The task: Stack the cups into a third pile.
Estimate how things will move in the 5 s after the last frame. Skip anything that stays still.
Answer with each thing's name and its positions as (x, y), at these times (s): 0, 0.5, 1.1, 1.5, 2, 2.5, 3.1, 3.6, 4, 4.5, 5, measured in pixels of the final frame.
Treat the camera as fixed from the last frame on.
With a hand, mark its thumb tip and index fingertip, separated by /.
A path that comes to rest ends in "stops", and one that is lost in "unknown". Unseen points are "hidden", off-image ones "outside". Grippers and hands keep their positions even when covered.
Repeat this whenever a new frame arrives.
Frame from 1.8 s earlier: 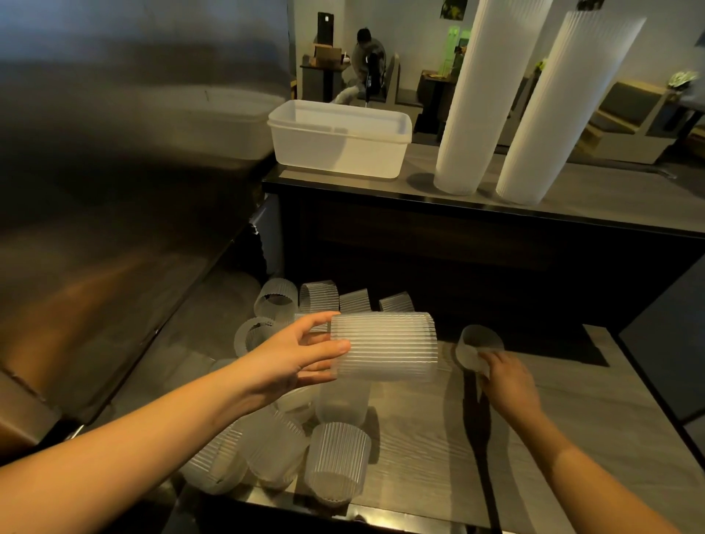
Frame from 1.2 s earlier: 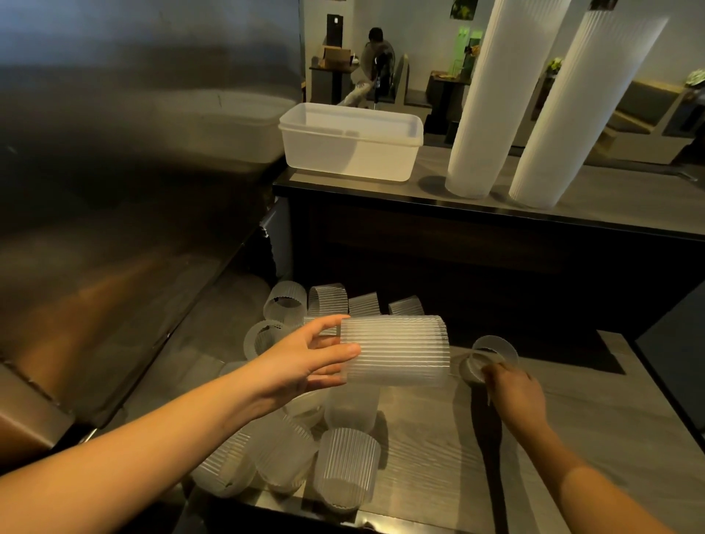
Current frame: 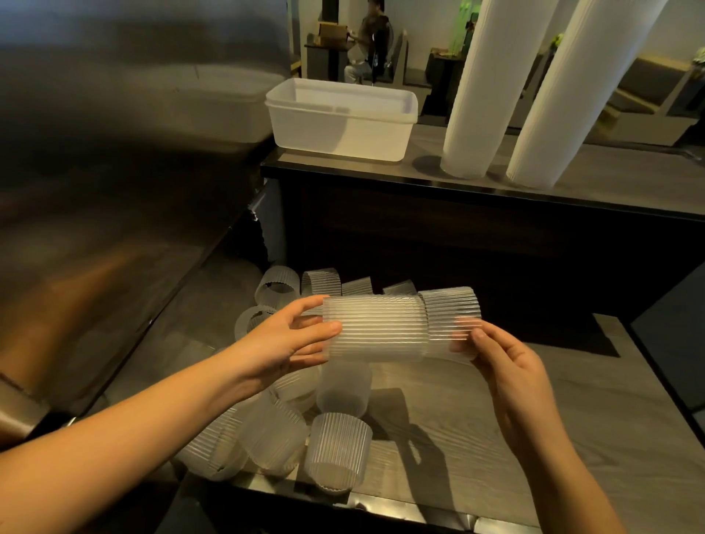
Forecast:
stack of ribbed clear plastic cups: (377, 327) (382, 329) (387, 332) (383, 321) (383, 318) (382, 319) (383, 319) (383, 314) (382, 312) (383, 317) (386, 322)
ribbed clear plastic cup: (449, 319) (427, 327) hidden hidden hidden hidden hidden hidden hidden hidden hidden
ribbed clear plastic cup: (400, 288) (400, 288) (400, 288) (411, 291) (430, 297) (459, 305) hidden hidden hidden hidden hidden
ribbed clear plastic cup: hidden hidden hidden hidden (390, 361) (390, 361) (390, 361) (390, 358) (425, 334) (468, 314) (450, 326)
right hand: (471, 330)/(457, 319) (439, 338)/(428, 329) (432, 311)/(430, 300) unknown

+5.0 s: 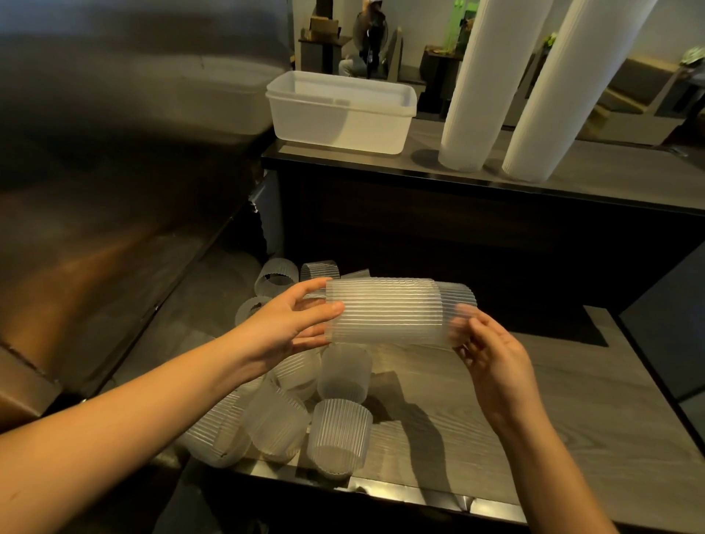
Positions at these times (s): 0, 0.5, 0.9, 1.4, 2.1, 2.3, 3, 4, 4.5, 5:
stack of ribbed clear plastic cups: (384, 310) (386, 314) (384, 304) (385, 301) (383, 298) (382, 299) (386, 306) (377, 303) stops
ribbed clear plastic cup: (447, 314) (422, 315) hidden hidden hidden hidden hidden hidden hidden hidden
ribbed clear plastic cup: (344, 372) (344, 372) (344, 372) (344, 372) (357, 361) (389, 345) (448, 302) hidden hidden hidden
ribbed clear plastic cup: hidden hidden hidden hidden (344, 382) (344, 382) (344, 382) (344, 382) (362, 375) (464, 329)
left hand: (341, 309)/(335, 281) (342, 308)/(337, 283) (338, 302)/(333, 277) (338, 301)/(334, 274) (335, 296)/(333, 272) (335, 296)/(332, 271) (339, 305)/(334, 278) (333, 291)/(328, 277) stops
right hand: (470, 319)/(455, 307) (445, 322)/(427, 304) (420, 347)/(417, 332) (348, 383)/(360, 339) (391, 352)/(378, 347) (426, 349)/(415, 339) (476, 318)/(458, 309) (373, 378)/(380, 370) (388, 369)/(386, 369) (459, 340)/(459, 334)

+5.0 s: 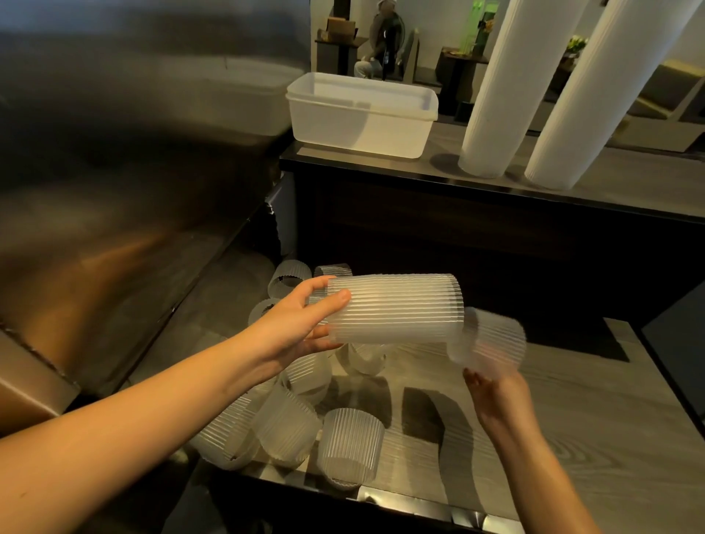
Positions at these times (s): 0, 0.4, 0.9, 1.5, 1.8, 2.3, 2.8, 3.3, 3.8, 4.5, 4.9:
stack of ribbed clear plastic cups: (394, 308) (402, 318) (398, 309) (391, 300) (390, 297) (388, 300) (394, 304) (390, 299) (391, 294) (391, 301) (396, 307)
ribbed clear plastic cup: (487, 342) (491, 324) hidden hidden hidden hidden hidden hidden hidden hidden hidden
ribbed clear plastic cup: (368, 350) (368, 350) (368, 350) (370, 346) (380, 338) (494, 294) (449, 306) hidden hidden hidden hidden
ribbed clear plastic cup: (368, 364) (368, 364) (368, 364) (368, 364) (368, 364) (368, 364) (368, 364) (368, 364) (372, 357) (478, 312) hidden
left hand: (348, 294)/(343, 278) (355, 296)/(351, 279) (346, 287)/(343, 272) (338, 282)/(333, 269) (338, 280)/(332, 265) (338, 284)/(333, 269) (340, 284)/(335, 269) (335, 279)/(331, 261) (335, 274)/(329, 257) (337, 280)/(333, 261) (336, 281)/(334, 261)
right hand: (476, 351)/(477, 345) (462, 323)/(461, 314) (447, 311)/(440, 304) (389, 336)/(387, 337) (411, 336)/(399, 336) (518, 314)/(509, 304) (466, 326)/(449, 315) (385, 366)/(377, 343) (386, 372)/(373, 361) (488, 328)/(480, 312) (466, 345)/(460, 323)

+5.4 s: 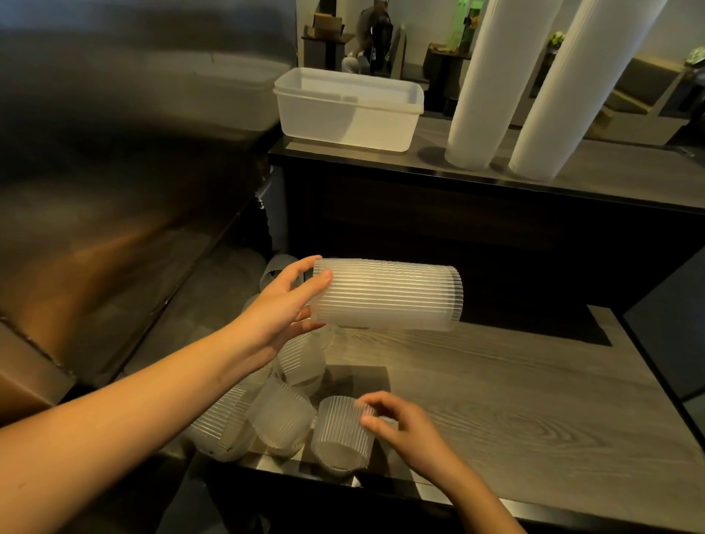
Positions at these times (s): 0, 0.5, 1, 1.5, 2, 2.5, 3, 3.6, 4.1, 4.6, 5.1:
ribbed clear plastic cup: (344, 434) (387, 374) (486, 304) (447, 306) hidden hidden hidden hidden hidden hidden hidden
ribbed clear plastic cup: hidden (362, 414) (362, 414) (362, 414) (362, 414) (361, 412) (424, 350) (473, 307) hidden hidden hidden
ribbed clear plastic cup: (301, 359) (301, 359) (301, 359) (301, 359) (301, 359) (301, 359) (301, 359) (301, 359) (301, 359) (301, 359) (318, 345)
left hand: (328, 270)/(326, 254) (325, 268)/(322, 251) (326, 271)/(323, 255) (334, 279)/(335, 265) (327, 278)/(325, 269) (325, 275)/(325, 268) (323, 270)/(323, 264) (322, 270)/(323, 264) (313, 263)/(315, 254) stops
right hand: (357, 417)/(351, 402) (418, 372)/(407, 361) (515, 315)/(510, 304) (479, 323)/(455, 303) (465, 337)/(449, 329) (360, 452)/(350, 433) (446, 360)/(439, 349) (503, 320)/(486, 299) (467, 319)/(450, 304) (328, 353)/(325, 339) (353, 345)/(341, 335)

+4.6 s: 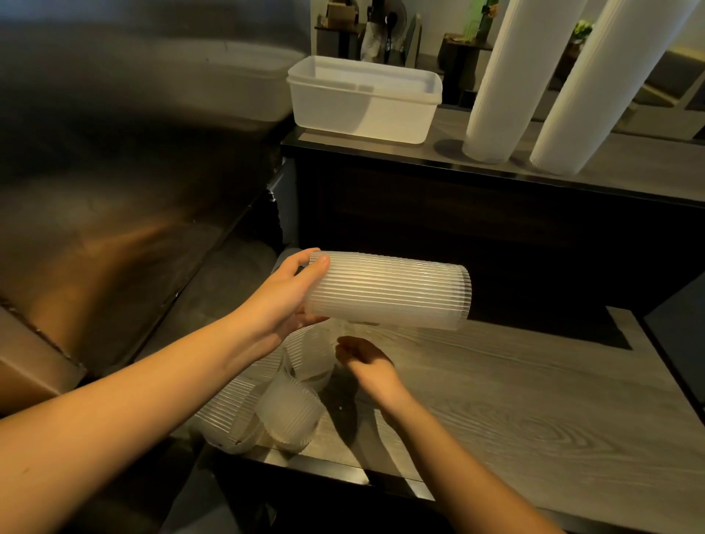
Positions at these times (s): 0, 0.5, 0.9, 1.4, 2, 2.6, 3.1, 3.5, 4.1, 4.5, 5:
stack of ribbed clear plastic cups: (389, 290) (389, 289) (388, 288) (389, 297) (383, 303) (385, 295) (383, 289) (386, 294) (383, 298) (381, 293) (379, 291)
ribbed clear plastic cup: (311, 352) (329, 343) (465, 329) (461, 311) hidden hidden hidden hidden hidden hidden hidden
ribbed clear plastic cup: (290, 407) (290, 407) (290, 407) (290, 407) (290, 407) (287, 406) (419, 359) (488, 307) (442, 312) hidden hidden
left hand: (325, 257)/(328, 247) (325, 256)/(327, 247) (323, 256)/(327, 248) (326, 261)/(328, 253) (324, 259)/(324, 248) (323, 254)/(327, 247) (319, 252)/(325, 245) (321, 256)/(327, 249) (321, 256)/(323, 257) (314, 252)/(316, 251) (311, 249)/(313, 249)
right hand: (339, 350)/(335, 336) (364, 342)/(352, 333) (486, 334)/(481, 320) (480, 313)/(466, 300) (434, 358)/(430, 343) (304, 396)/(294, 398) (442, 359)/(430, 354) (511, 318)/(501, 308) (463, 321)/(443, 302) (434, 334)/(424, 328) (331, 358)/(339, 353)

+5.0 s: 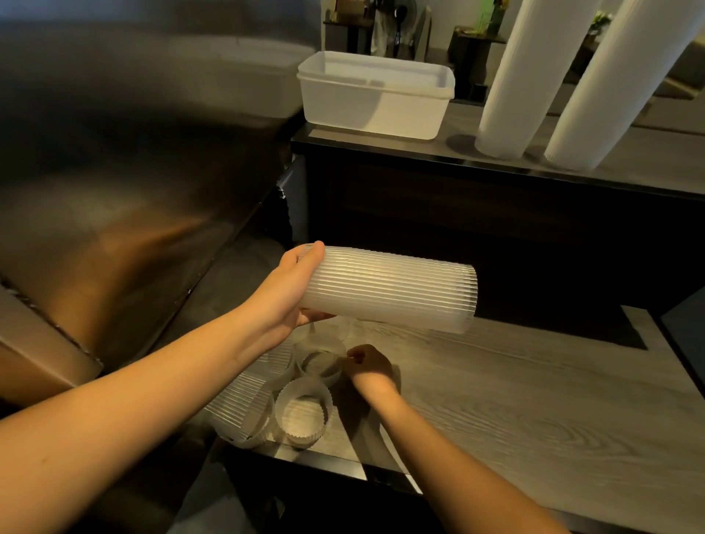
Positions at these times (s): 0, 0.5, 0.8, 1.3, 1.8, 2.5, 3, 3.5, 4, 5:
stack of ribbed clear plastic cups: (390, 288) (391, 284) (389, 287) (391, 288) (386, 271) (382, 261) (381, 256) (376, 258) (373, 259) (383, 267)
ribbed clear plastic cup: (321, 360) (432, 350) (517, 333) (505, 304) (455, 271) hidden hidden hidden hidden hidden
ribbed clear plastic cup: hidden hidden hidden hidden hidden (377, 305) (376, 302) (384, 317) (480, 282) (453, 271)
left hand: (322, 246)/(324, 246) (321, 245)/(325, 244) (322, 245)/(326, 246) (323, 246)/(330, 241) (310, 236)/(316, 234) (302, 231)/(308, 228) (300, 227)/(305, 226) (299, 228)/(303, 227) (296, 228)/(302, 228) (303, 232)/(309, 226)
right hand: (340, 354)/(348, 349) (424, 361)/(420, 353) (491, 331)/(493, 321) (466, 307)/(456, 295) (453, 267)/(445, 264) (405, 294)/(407, 290) (388, 296)/(390, 302) (384, 322)/(381, 322) (488, 291)/(476, 282) (473, 289)/(441, 273)

